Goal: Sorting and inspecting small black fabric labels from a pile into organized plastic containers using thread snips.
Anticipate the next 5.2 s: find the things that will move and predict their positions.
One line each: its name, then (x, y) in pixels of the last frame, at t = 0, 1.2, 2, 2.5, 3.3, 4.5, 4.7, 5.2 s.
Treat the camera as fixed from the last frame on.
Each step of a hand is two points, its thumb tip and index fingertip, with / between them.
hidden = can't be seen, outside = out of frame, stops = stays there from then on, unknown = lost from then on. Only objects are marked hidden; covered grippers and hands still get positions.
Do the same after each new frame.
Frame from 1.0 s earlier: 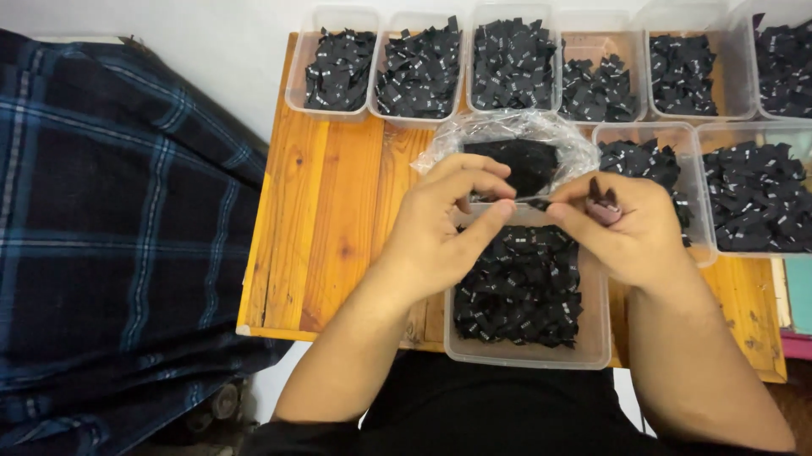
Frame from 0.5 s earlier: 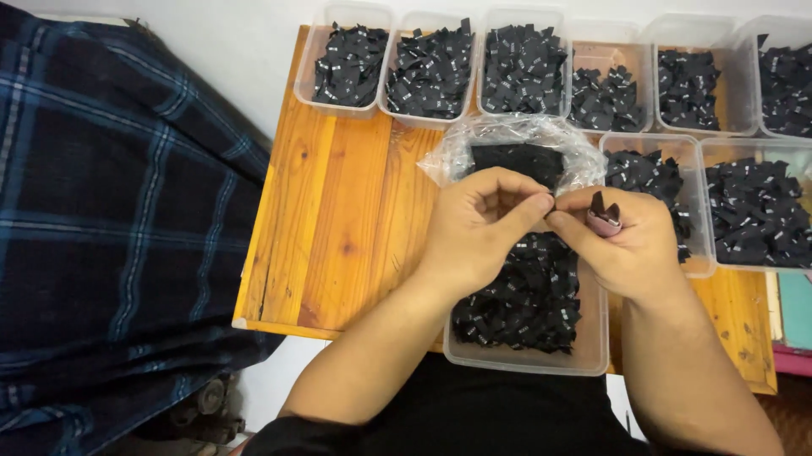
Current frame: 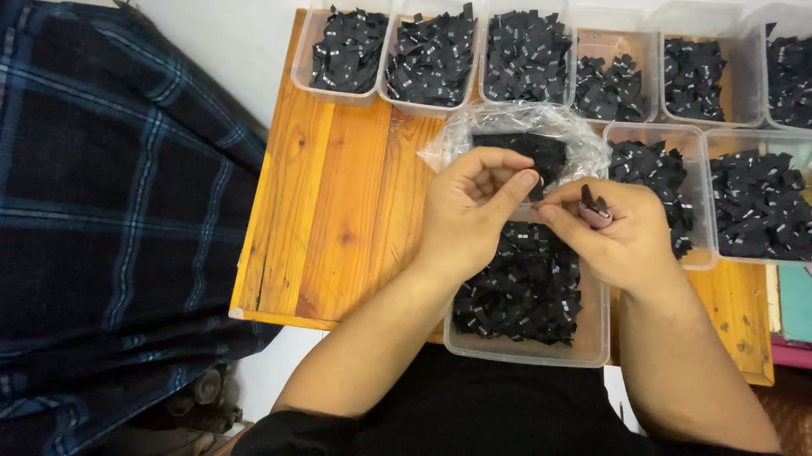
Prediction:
pink-handled thread snips: (594, 212) (560, 187) (551, 195) (552, 196) (550, 197) (555, 183) stops
left hand: (533, 179)/(529, 162) (524, 178)/(527, 169) (527, 187)/(533, 179) (529, 188)/(533, 182) (528, 187)/(532, 186) (523, 172)/(529, 167) stops
right hand: (547, 206)/(547, 208) (563, 200)/(552, 198) (554, 208)/(548, 202) (554, 208)/(548, 209) (555, 209)/(555, 216) (564, 187)/(552, 197) (556, 194)/(549, 200) (563, 189)/(556, 188)

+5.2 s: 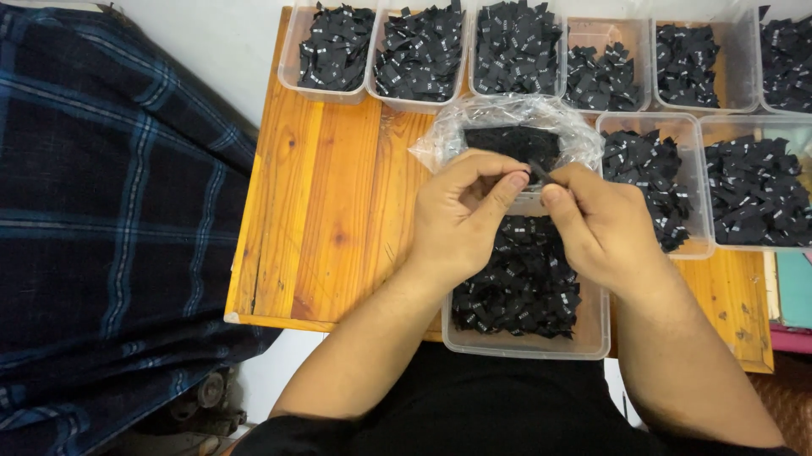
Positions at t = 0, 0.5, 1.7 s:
pink-handled thread snips: (546, 177) (555, 172) (588, 197)
left hand: (522, 172)/(525, 164) (509, 164)/(511, 153) (534, 187)/(539, 171)
right hand: (556, 183)/(549, 182) (554, 178)/(552, 136) (551, 187)/(555, 183)

